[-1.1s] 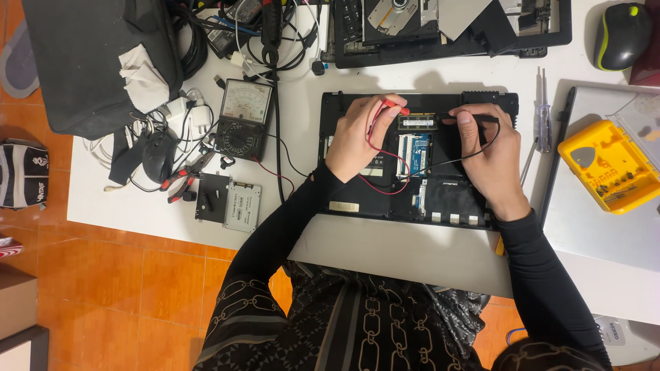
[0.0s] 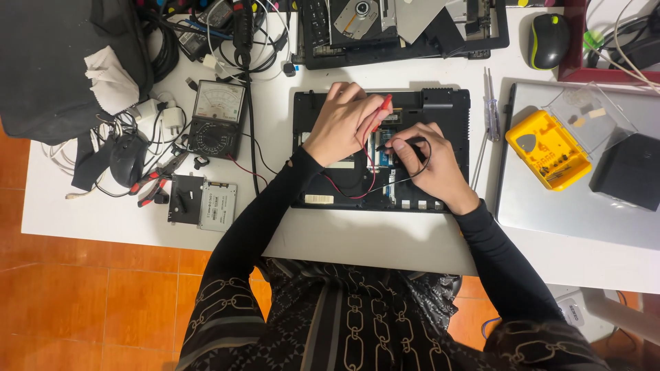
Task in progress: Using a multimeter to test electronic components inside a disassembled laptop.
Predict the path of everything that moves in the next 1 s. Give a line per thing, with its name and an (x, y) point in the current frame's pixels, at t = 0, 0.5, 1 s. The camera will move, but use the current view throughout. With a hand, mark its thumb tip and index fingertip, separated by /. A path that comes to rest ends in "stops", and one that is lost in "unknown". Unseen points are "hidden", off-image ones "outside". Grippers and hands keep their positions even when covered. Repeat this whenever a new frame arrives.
red multimeter probe: (383, 111) (401, 113) (403, 112)
left hand: (387, 114)/(383, 106) (402, 117)/(399, 104) (403, 118)/(400, 105)

